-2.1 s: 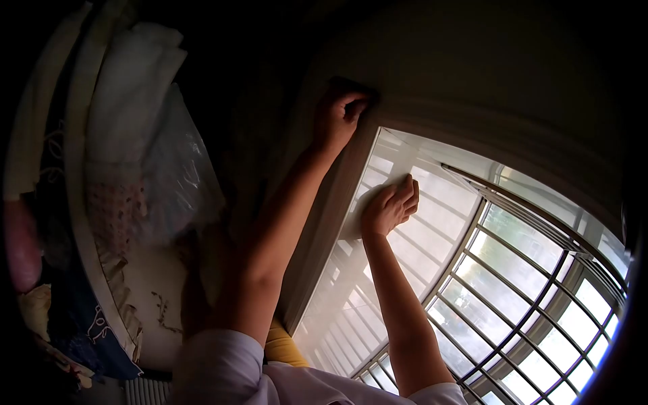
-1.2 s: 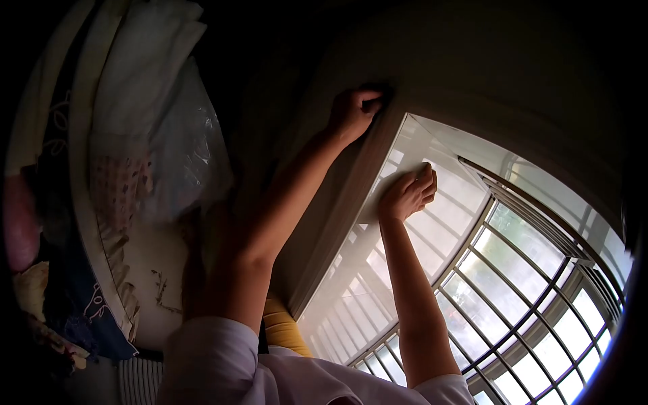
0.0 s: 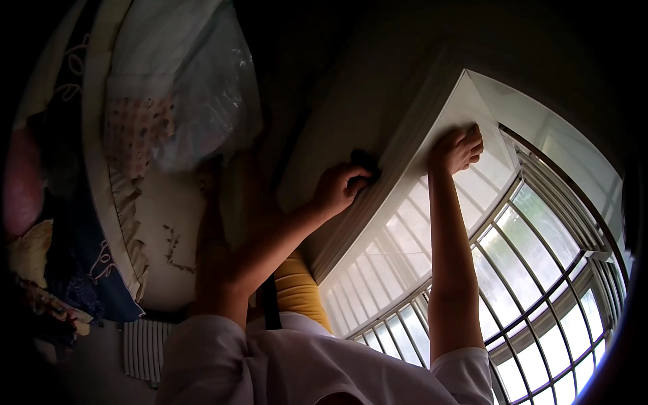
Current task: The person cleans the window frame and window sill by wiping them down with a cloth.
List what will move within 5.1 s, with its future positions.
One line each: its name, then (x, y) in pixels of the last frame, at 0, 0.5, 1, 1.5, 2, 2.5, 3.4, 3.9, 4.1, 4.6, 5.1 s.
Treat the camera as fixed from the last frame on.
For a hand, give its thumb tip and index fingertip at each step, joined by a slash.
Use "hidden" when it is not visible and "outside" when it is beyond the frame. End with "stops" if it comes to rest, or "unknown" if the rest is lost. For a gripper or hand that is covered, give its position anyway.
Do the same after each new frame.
dark cleaning cloth: (363, 166) (332, 217) (312, 199) (335, 156) (365, 136) (404, 170) (414, 78) (442, 47) (434, 39) (445, 41) (452, 41)
left hand: (365, 179)/(369, 174) (332, 230)/(334, 224) (300, 182)/(315, 179) (326, 150)/(320, 134) (355, 134)/(360, 114) (406, 218)/(404, 197) (433, 92)/(420, 69) (446, 44)/(453, 39) (441, 43)/(449, 39) (460, 45)/(461, 36) (457, 36)/(460, 32)

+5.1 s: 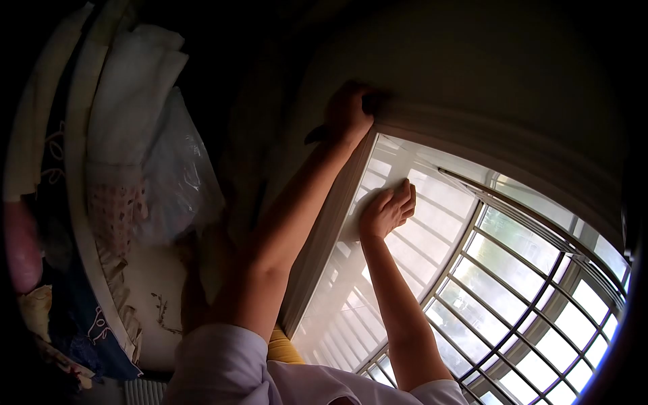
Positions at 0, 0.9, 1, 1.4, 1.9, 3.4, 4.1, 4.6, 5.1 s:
dark cleaning cloth: (367, 104) (357, 109) (359, 109) (354, 109) (333, 104) (355, 114) (349, 113) (353, 117) (386, 123)
left hand: (372, 98)/(374, 92) (371, 106)/(377, 105) (363, 107)/(370, 106) (364, 105)/(371, 105) (338, 102)/(344, 97) (355, 110)/(361, 104) (353, 112)/(360, 108) (356, 112)/(362, 111) (392, 124)/(398, 123)

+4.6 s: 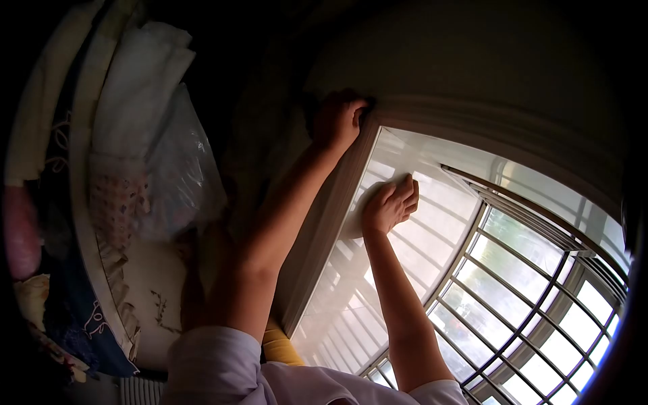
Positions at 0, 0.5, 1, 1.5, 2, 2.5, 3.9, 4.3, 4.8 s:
dark cleaning cloth: (356, 111) (389, 114) (363, 112) (372, 120) (361, 127) (363, 126) (379, 121) stops
left hand: (359, 106)/(365, 105) (394, 115)/(400, 114) (370, 107)/(376, 107) (377, 121)/(379, 116) (367, 131)/(373, 128) (366, 132)/(379, 122) (379, 119)/(380, 114) (389, 126)/(387, 120) (387, 122)/(383, 119)

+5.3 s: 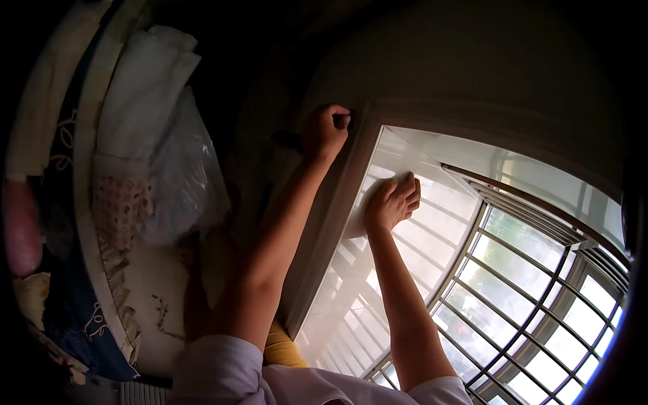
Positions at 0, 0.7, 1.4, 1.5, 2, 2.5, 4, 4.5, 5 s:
dark cleaning cloth: (337, 122) (358, 107) (358, 132) (338, 128) (332, 144) (355, 149) (363, 109) (360, 95) (348, 124)
left hand: (344, 118)/(343, 117) (362, 104)/(365, 101) (382, 140)/(387, 135) (380, 140)/(387, 133) (380, 140)/(380, 136) (364, 144)/(367, 142) (367, 102)/(374, 95) (362, 92)/(368, 83) (351, 126)/(355, 115)

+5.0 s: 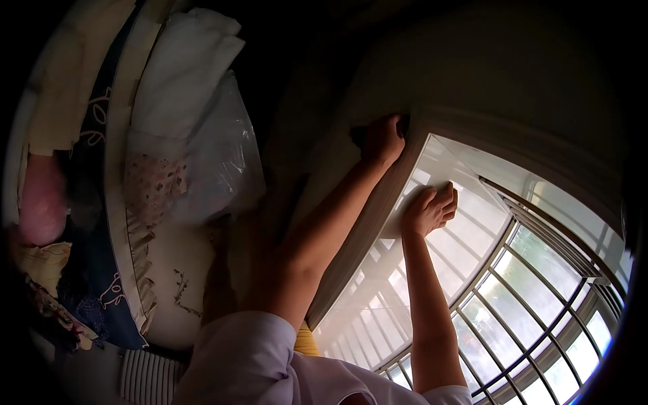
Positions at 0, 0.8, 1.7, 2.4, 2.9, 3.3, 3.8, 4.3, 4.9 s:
dark cleaning cloth: (395, 127) (406, 127) (530, 127) (493, 138) (562, 198) (538, 188) (557, 176) (516, 149) (595, 173)
left hand: (398, 128)/(402, 118) (410, 110)/(409, 102) (546, 129)/(558, 123) (500, 116)/(507, 108) (564, 177)/(570, 165) (543, 171)/(544, 160) (565, 166)/(570, 157) (521, 133)/(521, 127) (599, 161)/(607, 157)

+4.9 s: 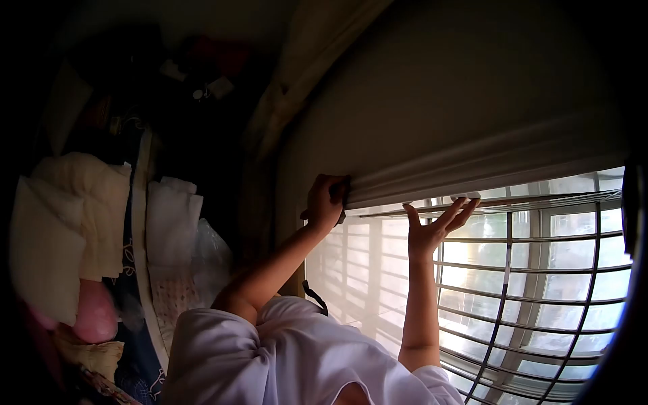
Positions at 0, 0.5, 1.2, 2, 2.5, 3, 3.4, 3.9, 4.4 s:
dark cleaning cloth: (339, 194) (376, 192) (371, 198) (377, 203) (388, 198) (358, 192) (418, 160) (416, 162) (501, 142)
left hand: (342, 186)/(345, 180) (383, 192)/(386, 182) (374, 200)/(384, 196) (379, 205)/(389, 202) (396, 201)/(410, 201) (362, 181)/(363, 178) (422, 155)/(430, 150) (420, 159)/(427, 154) (505, 134)/(521, 136)
right hand: (406, 203)/(465, 195) (406, 203)/(465, 194) (408, 202)/(463, 193) (407, 203)/(464, 194) (435, 205)/(502, 197) (436, 197)/(514, 189) stops

